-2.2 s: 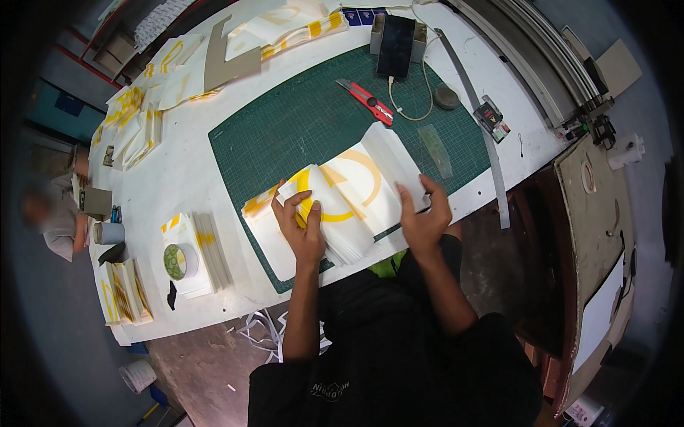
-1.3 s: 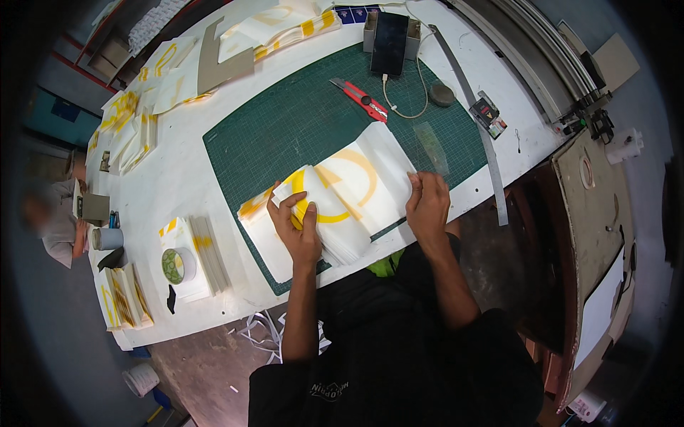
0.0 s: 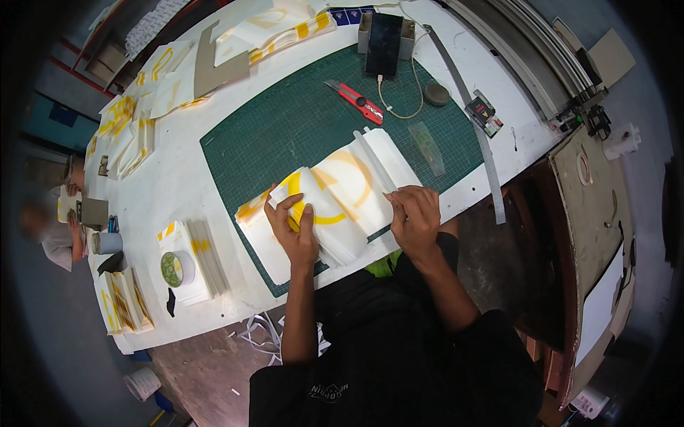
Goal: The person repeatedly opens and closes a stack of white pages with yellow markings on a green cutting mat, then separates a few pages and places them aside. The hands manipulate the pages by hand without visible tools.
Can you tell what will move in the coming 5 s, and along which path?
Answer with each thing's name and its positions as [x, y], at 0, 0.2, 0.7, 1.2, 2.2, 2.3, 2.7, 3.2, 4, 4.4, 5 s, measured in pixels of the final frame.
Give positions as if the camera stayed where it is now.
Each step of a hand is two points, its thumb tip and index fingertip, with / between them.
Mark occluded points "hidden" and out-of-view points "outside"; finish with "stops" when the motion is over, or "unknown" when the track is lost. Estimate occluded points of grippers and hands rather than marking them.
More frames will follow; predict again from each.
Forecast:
left hand: [307, 208]/[301, 197] [308, 209]/[301, 197] [308, 208]/[301, 198] [308, 208]/[302, 198] [304, 206]/[277, 185] [303, 208]/[285, 187] [303, 210]/[305, 200] [286, 218]/[294, 207] [303, 210]/[268, 186] stops
right hand: [395, 193]/[398, 193] [405, 188]/[408, 190] [410, 181]/[417, 175] [376, 212]/[383, 203] [401, 192]/[414, 179] [398, 193]/[410, 182] [363, 221]/[377, 199] [372, 199]/[383, 180] [400, 191]/[415, 181] [412, 161]/[425, 149] [430, 95]/[436, 90]

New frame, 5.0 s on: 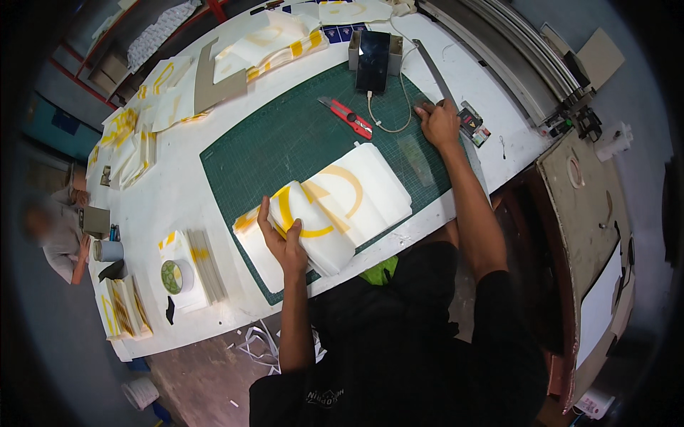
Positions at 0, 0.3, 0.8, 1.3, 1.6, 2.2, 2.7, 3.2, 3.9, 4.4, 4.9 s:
left hand: [297, 222]/[266, 197] [299, 223]/[268, 198] [298, 223]/[265, 197] [298, 224]/[266, 199] [289, 229]/[263, 202] [300, 222]/[301, 219] [295, 221]/[274, 198] [295, 225]/[296, 211] [283, 232]/[286, 220] [305, 220]/[299, 216] [298, 225]/[285, 202]
right hand: [418, 109]/[425, 103] [406, 165]/[413, 162] [379, 207]/[391, 191] [358, 236]/[363, 208] [351, 237]/[364, 210] [334, 247]/[335, 232] [386, 210]/[401, 195] [354, 239]/[368, 218] [353, 231]/[363, 208] [339, 248]/[343, 233] [381, 209]/[392, 195]

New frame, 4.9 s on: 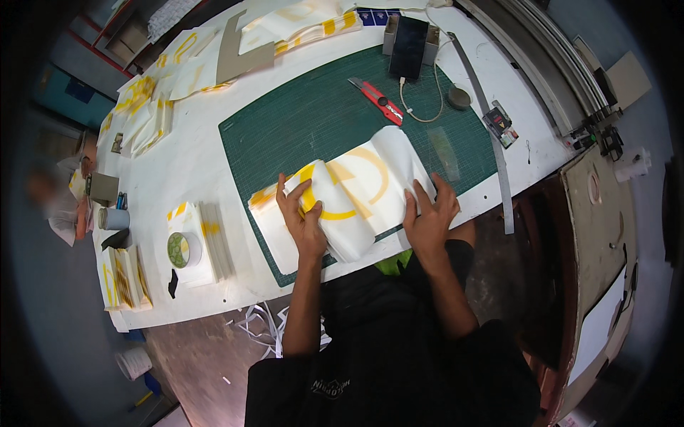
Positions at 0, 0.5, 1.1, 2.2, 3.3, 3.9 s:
left hand: [317, 206]/[307, 181] [318, 206]/[316, 187] [325, 200]/[317, 198] [318, 205]/[287, 177] [318, 207]/[285, 177] [328, 202]/[318, 195]
right hand: [404, 198]/[416, 185] [386, 215]/[394, 194] [379, 220]/[389, 201] [421, 189]/[432, 180] [393, 202]/[411, 188] [388, 212]/[401, 197]

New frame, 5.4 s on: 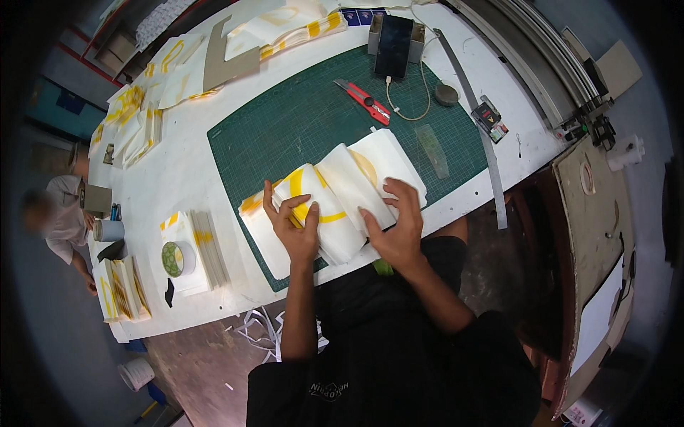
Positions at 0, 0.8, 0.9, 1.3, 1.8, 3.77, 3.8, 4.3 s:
right hand: [365, 215]/[383, 183] [399, 183]/[416, 172] [399, 182]/[417, 170] [397, 196]/[402, 172] [401, 194]/[412, 170] [395, 194]/[413, 181] [396, 194]/[413, 181] [380, 210]/[394, 188]

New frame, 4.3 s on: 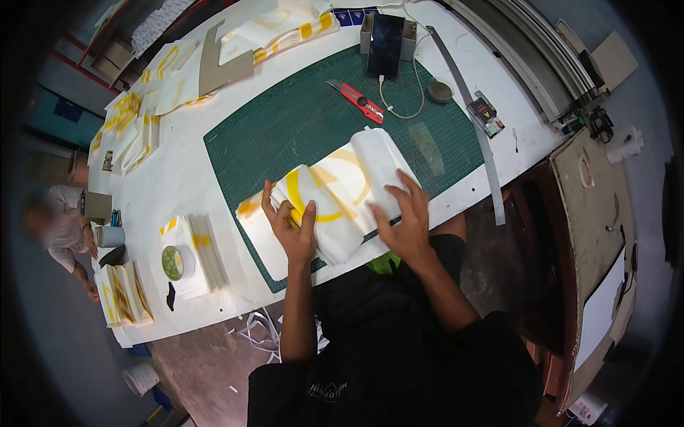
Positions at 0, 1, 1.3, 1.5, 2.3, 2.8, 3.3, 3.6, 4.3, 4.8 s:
left hand: [312, 204]/[305, 208] [310, 210]/[289, 183] [320, 208]/[289, 182] [316, 210]/[284, 182] [315, 215]/[302, 191] [314, 215]/[301, 192] [315, 215]/[301, 191] [315, 214]/[301, 190] [314, 212]/[315, 202] [318, 207]/[315, 202]
right hand: [376, 209]/[390, 187] [358, 218]/[363, 202] [346, 243]/[351, 222] [391, 197]/[408, 181] [408, 183]/[415, 182] [406, 187]/[411, 171] [382, 211]/[379, 194] [386, 205]/[388, 195] [343, 233]/[351, 223] [348, 217]/[361, 188]

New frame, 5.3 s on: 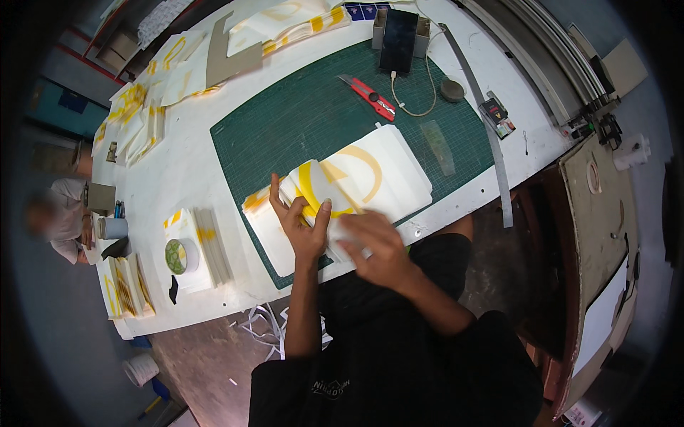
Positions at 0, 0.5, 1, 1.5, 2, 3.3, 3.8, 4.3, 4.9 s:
left hand: [326, 206]/[316, 197] [320, 211]/[279, 175] [320, 211]/[279, 176] unknown
right hand: [351, 235]/[351, 219] [391, 204]/[406, 185] [406, 189]/[423, 177] [411, 186]/[421, 193] [418, 183]/[424, 180] [349, 229]/[352, 213] [409, 196]/[424, 183] [364, 225]/[383, 192] [364, 211]/[377, 186]

